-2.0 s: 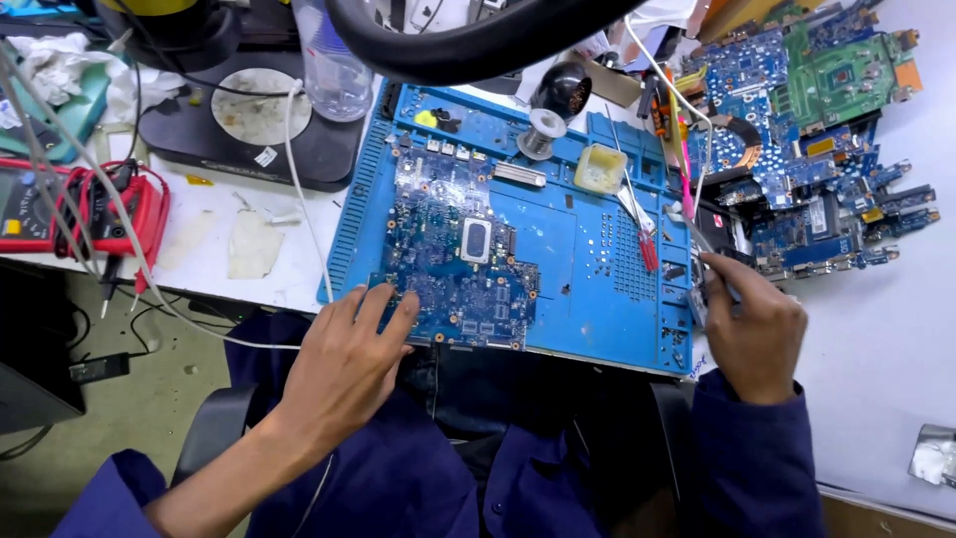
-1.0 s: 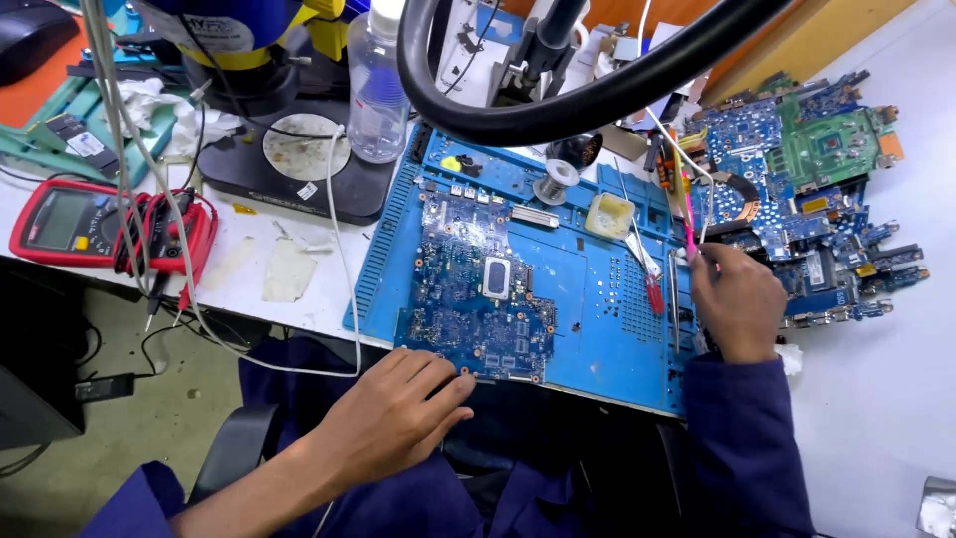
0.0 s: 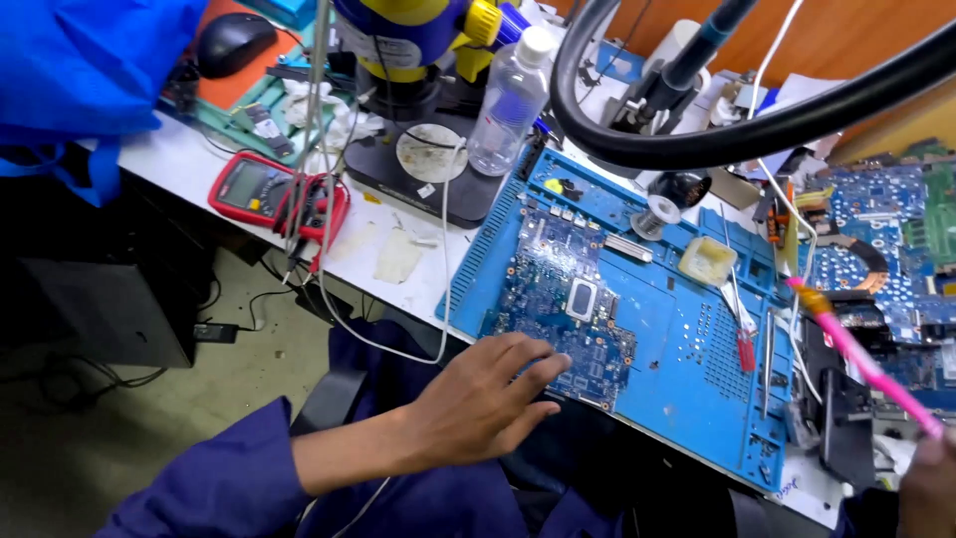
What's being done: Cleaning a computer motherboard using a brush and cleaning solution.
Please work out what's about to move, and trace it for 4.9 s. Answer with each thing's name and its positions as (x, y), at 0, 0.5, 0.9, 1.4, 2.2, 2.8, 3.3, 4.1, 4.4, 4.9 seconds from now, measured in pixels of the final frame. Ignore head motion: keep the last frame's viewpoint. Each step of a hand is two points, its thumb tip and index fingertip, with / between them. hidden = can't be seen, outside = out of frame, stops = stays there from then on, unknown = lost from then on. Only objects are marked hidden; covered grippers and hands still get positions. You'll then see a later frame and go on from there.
pink toothbrush: (869, 366) (595, 397) (580, 477) (577, 479) (576, 485) (573, 485) (571, 483) (564, 460) stops
clear plastic bottle with white cap: (509, 108) (509, 108) (509, 108) (541, 203) (735, 313) (704, 297) (704, 279) (667, 248) (660, 237) (684, 211)
left hand: (554, 407)/(564, 370) (568, 386)/(563, 376) (573, 472)/(562, 448) (565, 472)/(557, 450) (555, 463)/(540, 456) (532, 451)/(529, 458) (534, 451)/(529, 458) (546, 443)/(532, 448) stops
right hand: (869, 438)/(857, 432) (639, 434)/(626, 401) (523, 154)/(564, 75) (513, 224)/(539, 148) (702, 344)/(707, 272) (681, 314)/(677, 260) (690, 292)/(675, 240) (646, 257)/(635, 219) (648, 246)/(628, 210) (684, 224)/(651, 183)

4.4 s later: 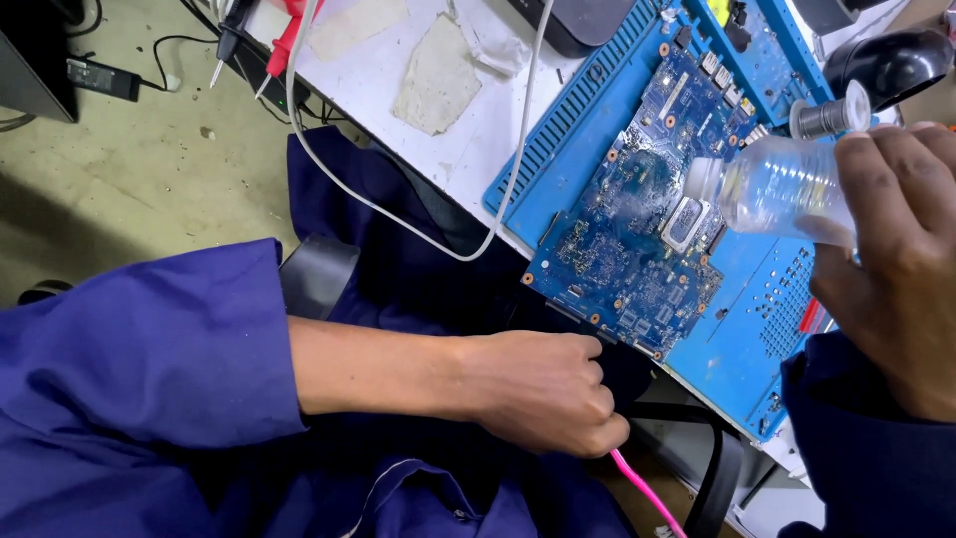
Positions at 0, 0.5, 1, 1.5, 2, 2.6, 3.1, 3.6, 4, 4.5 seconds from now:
pink toothbrush: (629, 472) (630, 471) (630, 468) (630, 467) (630, 466) (631, 466) (617, 456) (601, 454) (639, 460) (692, 91)
clear plastic bottle with white cap: (847, 191) (887, 151) (869, 163) (857, 169) (848, 160) (850, 157) (934, 189) (952, 247) (941, 268) (942, 271)
left hand: (587, 412)/(569, 417) (581, 406)/(569, 414) (582, 400)/(569, 410) (580, 403)/(568, 413) (578, 402)/(569, 413) (576, 399)/(567, 410) (581, 403)/(562, 403) (603, 421)/(573, 413) (654, 424)/(625, 412) (702, 136)/(647, 141)
right hand: (831, 205)/(850, 143) (876, 173)/(900, 101) (851, 182)/(874, 118) (828, 197)/(858, 128) (810, 188)/(848, 113) (816, 187)/(850, 108) (904, 187)/(910, 130) (916, 212)/(937, 163) (905, 225)/(927, 207) (910, 228)/(932, 215)

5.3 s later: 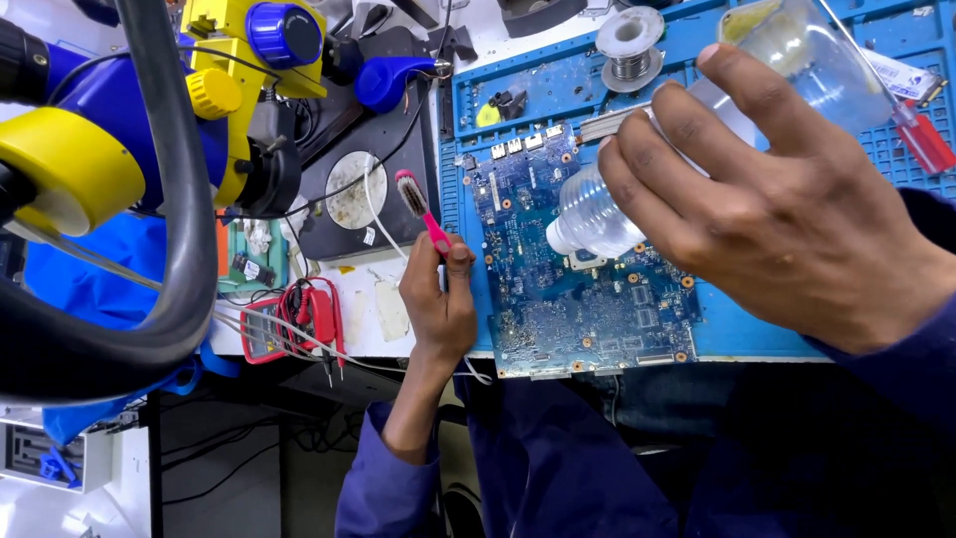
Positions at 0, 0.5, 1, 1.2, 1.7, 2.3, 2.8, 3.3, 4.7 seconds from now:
pink toothbrush: (438, 236) (445, 235) (442, 237) (439, 238) (442, 239) (455, 235) (451, 234) (451, 235) (459, 237)
clear plastic bottle with white cap: (717, 146) (793, 202) (830, 207) (835, 204) (830, 198) (706, 200) (671, 214) (749, 207) (751, 188)
right hand: (639, 167)/(623, 133) (748, 195)/(736, 175) (805, 190)/(779, 161) (789, 192)/(781, 163) (786, 176)/(772, 152) (687, 191)/(660, 173) (668, 222)/(619, 200) (707, 205)/(668, 197) (761, 181)/(695, 157)

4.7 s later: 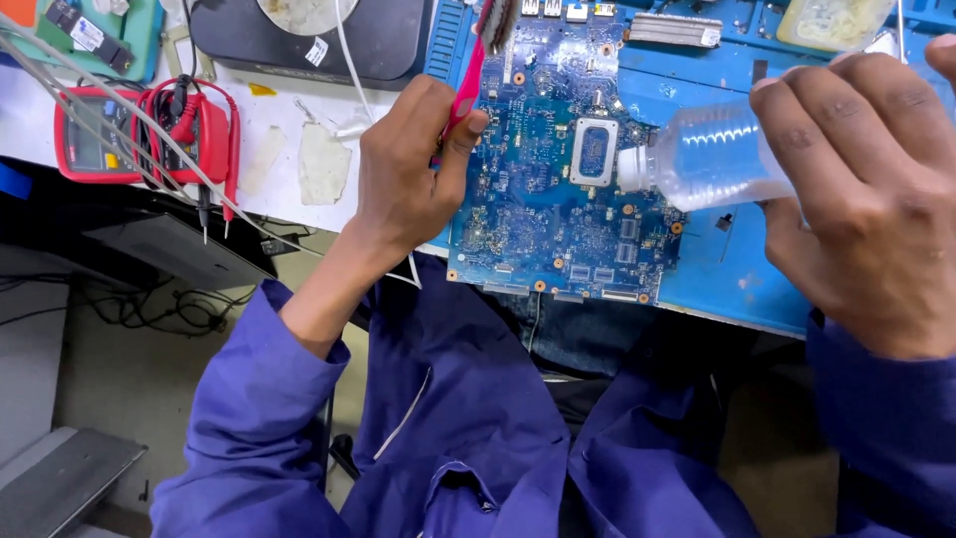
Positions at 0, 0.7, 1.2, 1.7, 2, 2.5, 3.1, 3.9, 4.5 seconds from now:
clear plastic bottle with white cap: (799, 146) (801, 132) (802, 135) (818, 111) (803, 46) (772, 54) outside outside outside
left hand: (477, 113)/(455, 140) (478, 115)/(450, 141) (476, 115)/(455, 136) (481, 113)/(464, 127) (480, 114)/(467, 124) (479, 114)/(465, 125) (477, 111)/(453, 142) (480, 120)/(464, 150) (485, 113)/(473, 148)
right hand: (806, 143)/(766, 92) (811, 129)/(788, 67) (840, 142)/(794, 71) (753, 135)/(809, 31) (748, 71)/outside (766, 67)/outside outside (685, 1)/outside outside

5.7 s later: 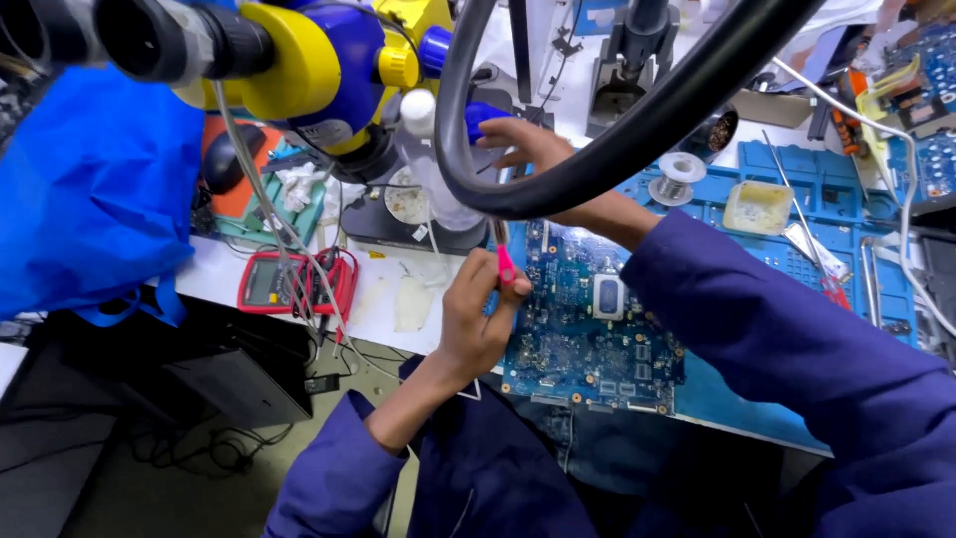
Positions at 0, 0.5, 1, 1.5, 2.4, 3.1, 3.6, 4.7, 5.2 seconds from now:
pink toothbrush: (506, 269) (612, 324) (710, 323) (720, 333) (723, 342) (714, 367) (708, 371) (687, 342) (691, 320)
left hand: (530, 282)/(525, 294) (635, 359)/(610, 349) (560, 404)/(528, 264) (546, 412)/(517, 278) (553, 418)/(523, 282) (548, 408)/(500, 282) (546, 415)/(501, 286) (549, 407)/(507, 284) (550, 406)/(508, 284)
right hand: (482, 211)/(476, 127) (610, 340)/(598, 326) (745, 329)/(719, 308) (755, 361)/(715, 345) (760, 352)/(723, 338) (786, 392)/(731, 353) (768, 382)/(715, 353) (756, 370)/(695, 327) (746, 338)/(695, 314)

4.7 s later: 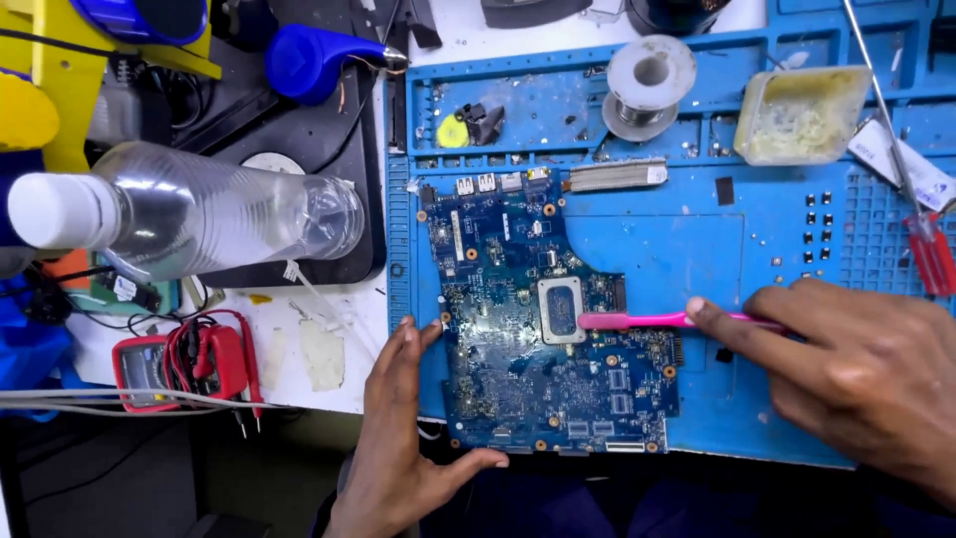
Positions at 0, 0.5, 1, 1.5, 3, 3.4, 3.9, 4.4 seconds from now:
pink toothbrush: (684, 318) (685, 294) (682, 293) (681, 288) (692, 310) (709, 306) (707, 302) (705, 316)
right hand: (786, 346)/(693, 302) (769, 311)/(690, 288) (786, 307)/(698, 275) (780, 284)/(695, 268) (764, 322)/(697, 281) (774, 335)/(693, 302) (803, 307)/(721, 281) (784, 324)/(711, 285)

